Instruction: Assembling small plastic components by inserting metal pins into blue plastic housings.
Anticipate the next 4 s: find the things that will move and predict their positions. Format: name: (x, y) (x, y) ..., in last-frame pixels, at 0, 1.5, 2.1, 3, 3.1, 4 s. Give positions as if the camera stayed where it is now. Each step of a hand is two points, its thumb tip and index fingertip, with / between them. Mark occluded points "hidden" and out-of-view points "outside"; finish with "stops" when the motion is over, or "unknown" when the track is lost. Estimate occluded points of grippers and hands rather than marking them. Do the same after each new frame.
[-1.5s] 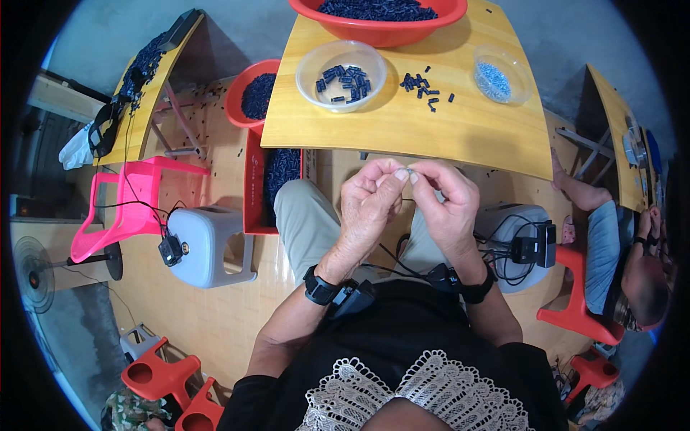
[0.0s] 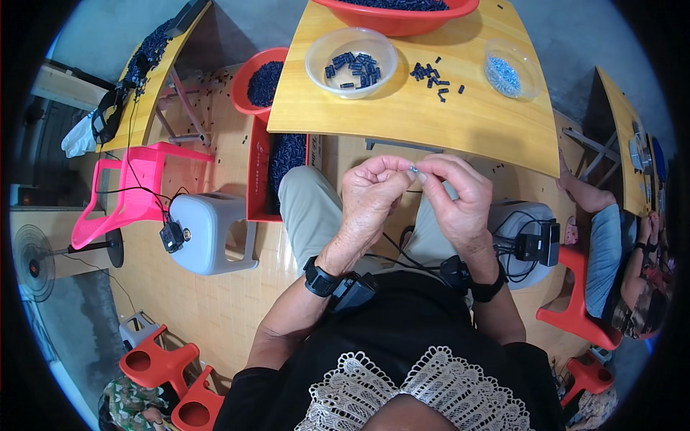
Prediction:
small light-blue plastic part with metal pin: (414, 169) (425, 160) (485, 111) (423, 89) (423, 89) hidden
left hand: (410, 174)/(411, 168) (421, 162)/(422, 160) (419, 119)/(421, 121) (415, 109)/(412, 96) (414, 108)/(412, 98) (424, 100)/(426, 89)
right hand: (427, 174)/(426, 168) (431, 170)/(432, 156) (480, 115)/(487, 104) (443, 102)/(443, 93) (432, 95)/(431, 87) (450, 97)/(451, 95)

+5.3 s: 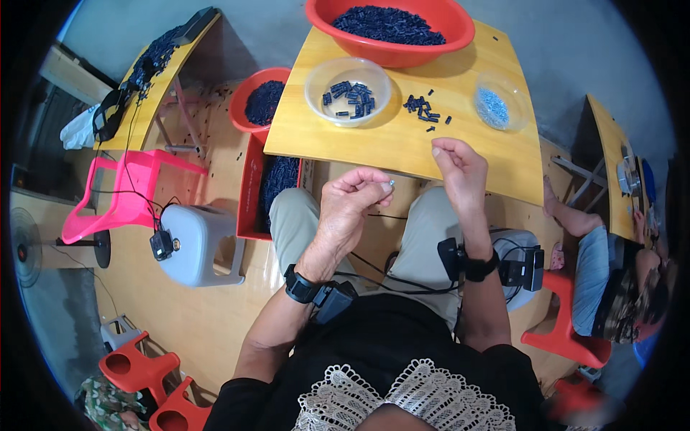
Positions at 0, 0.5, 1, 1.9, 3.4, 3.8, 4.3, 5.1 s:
small light-blue plastic part with metal pin: (391, 183) (398, 204) (406, 226) (410, 232) (402, 230) stops
left hand: (387, 186)/(389, 177) (388, 209)/(388, 202) (398, 233)/(397, 225) (402, 239)/(400, 231) (393, 233)/(393, 227) (392, 235)/(393, 229) (391, 231)/(393, 222) (393, 232)/(392, 220)
right hand: (435, 152)/(435, 144) (405, 210)/(404, 199) (416, 232)/(416, 224) (418, 235)/(420, 233) (408, 235)/(409, 229) stops

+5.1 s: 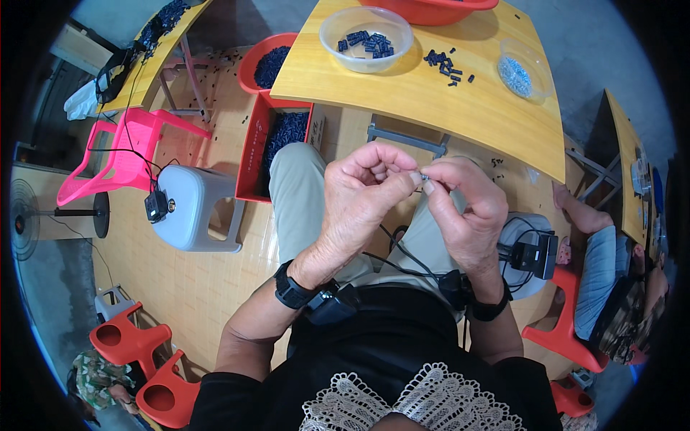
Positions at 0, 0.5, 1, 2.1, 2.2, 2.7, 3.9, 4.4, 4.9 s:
left hand: (413, 178)/(412, 165) (410, 180)/(409, 166) (410, 181)/(408, 165) (414, 185)/(407, 165) (415, 185)/(407, 164) (414, 183)/(403, 157) stops

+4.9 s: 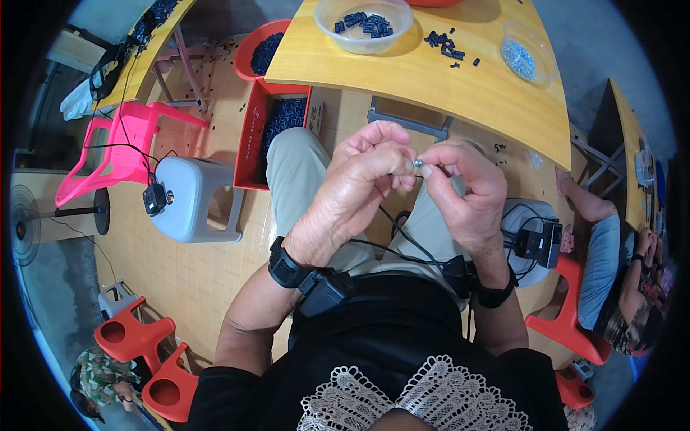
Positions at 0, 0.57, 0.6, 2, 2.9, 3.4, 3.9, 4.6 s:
left hand: (405, 161)/(405, 137) (403, 165)/(408, 143) (402, 166)/(408, 143) (409, 156)/(407, 145) (405, 159)/(409, 150) (421, 165)/(410, 142) (418, 165)/(412, 150) (416, 166)/(415, 150)

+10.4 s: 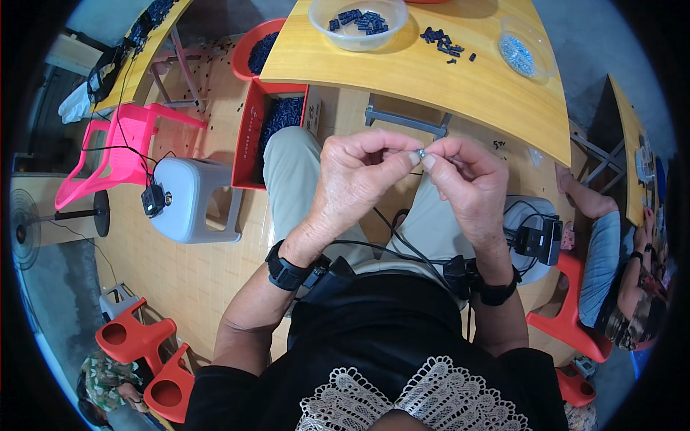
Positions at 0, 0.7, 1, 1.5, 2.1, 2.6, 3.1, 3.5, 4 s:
left hand: (410, 158)/(413, 148) (405, 164)/(410, 157) (404, 164)/(407, 149) (407, 161)/(407, 145) (411, 164)/(412, 144) (413, 162)/(408, 131) stops

